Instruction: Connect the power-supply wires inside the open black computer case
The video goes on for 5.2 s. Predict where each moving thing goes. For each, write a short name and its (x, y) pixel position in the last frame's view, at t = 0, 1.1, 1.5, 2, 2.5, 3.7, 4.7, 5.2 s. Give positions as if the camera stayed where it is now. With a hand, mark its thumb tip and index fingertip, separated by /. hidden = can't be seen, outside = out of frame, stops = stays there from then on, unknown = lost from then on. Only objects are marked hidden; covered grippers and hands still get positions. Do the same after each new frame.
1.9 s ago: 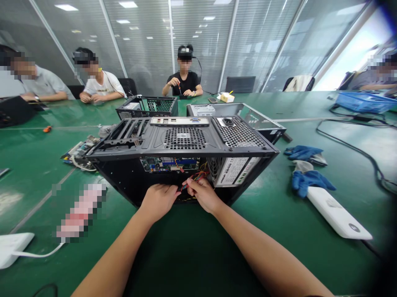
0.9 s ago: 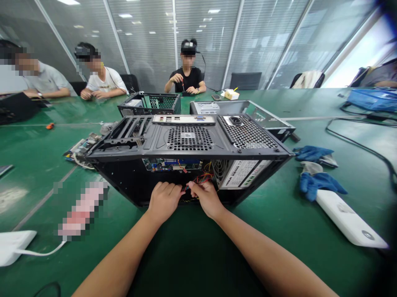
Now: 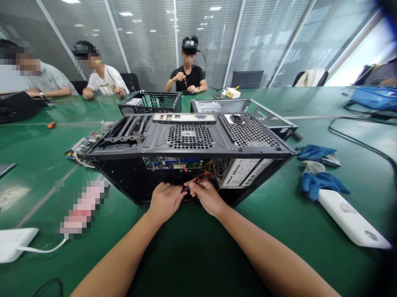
left hand: (185, 192)/(180, 194) (185, 193)/(181, 192) (185, 194)/(182, 193) (185, 194)/(180, 198) (184, 192)/(184, 204) (182, 192)/(181, 191) (181, 192)/(181, 196) (183, 193)/(182, 195)

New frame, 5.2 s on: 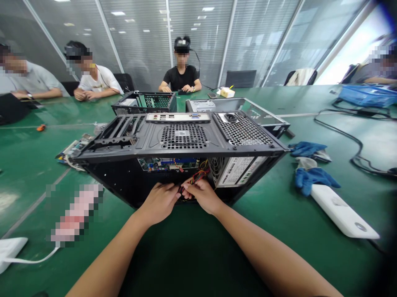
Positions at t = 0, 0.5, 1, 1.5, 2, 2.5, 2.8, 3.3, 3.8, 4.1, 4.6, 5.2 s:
left hand: (179, 194)/(179, 196) (177, 193)/(174, 197) (178, 191)/(173, 195) (178, 194)/(173, 198) (179, 194)/(174, 197) (179, 193)/(174, 195) (179, 194)/(175, 198) (180, 194)/(174, 197) (181, 194)/(175, 197) (180, 194)/(175, 198) (180, 193)/(174, 197) (175, 190)/(169, 199)
right hand: (183, 185)/(183, 189) (185, 182)/(184, 189) (187, 181)/(184, 187) (188, 181)/(186, 185) (187, 183)/(186, 186) (187, 182)/(187, 185) (188, 181)/(185, 184) (187, 181)/(188, 186) (187, 181)/(188, 185) (188, 181)/(188, 184) (187, 180)/(191, 187) (186, 190)/(182, 184)

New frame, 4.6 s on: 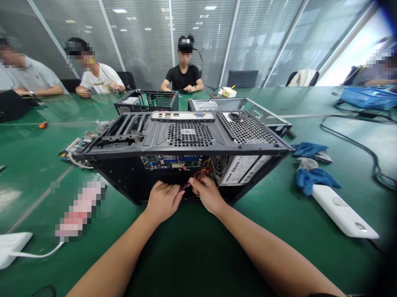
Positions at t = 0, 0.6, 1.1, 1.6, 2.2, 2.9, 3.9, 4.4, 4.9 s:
left hand: (182, 191)/(177, 195) (178, 188)/(172, 197) (180, 191)/(174, 197) (179, 187)/(174, 188) (178, 182)/(173, 186) (176, 176)/(173, 185) stops
right hand: (190, 178)/(194, 185) (189, 188)/(185, 183) (191, 183)/(187, 182) (191, 183)/(189, 182) (189, 179)/(189, 180) (188, 178)/(187, 176) (189, 181)/(189, 179) (188, 182)/(191, 179) (187, 182)/(188, 174)

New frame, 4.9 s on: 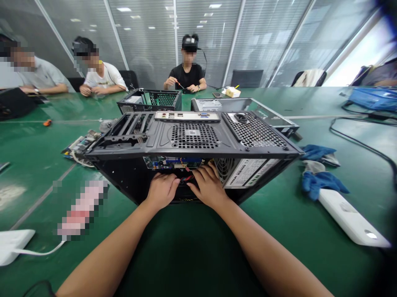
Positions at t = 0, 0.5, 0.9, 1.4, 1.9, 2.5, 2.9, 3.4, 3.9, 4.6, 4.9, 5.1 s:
right hand: (189, 183)/(190, 175) (191, 183)/(191, 179) (192, 181)/(192, 179) (193, 180)/(194, 180) (193, 180)/(193, 179) (194, 180)/(196, 183) (195, 180)/(194, 176) (194, 181)/(193, 179) stops

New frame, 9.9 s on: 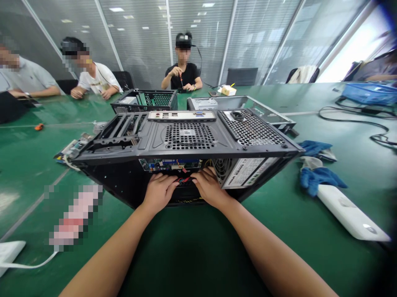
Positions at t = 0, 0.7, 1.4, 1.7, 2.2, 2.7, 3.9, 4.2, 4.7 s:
left hand: (178, 183)/(178, 180) (178, 183)/(178, 179) (178, 183)/(179, 179) (178, 183)/(179, 179) (178, 184)/(180, 179) (177, 183)/(178, 179) (178, 191)/(178, 190) (181, 191)/(179, 189) (178, 184)/(183, 180)
right hand: (195, 180)/(190, 179) (195, 179)/(192, 181) (194, 178)/(192, 181) (195, 179)/(191, 180) (194, 178)/(191, 182) (194, 179)/(189, 178) (198, 173)/(198, 174) stops

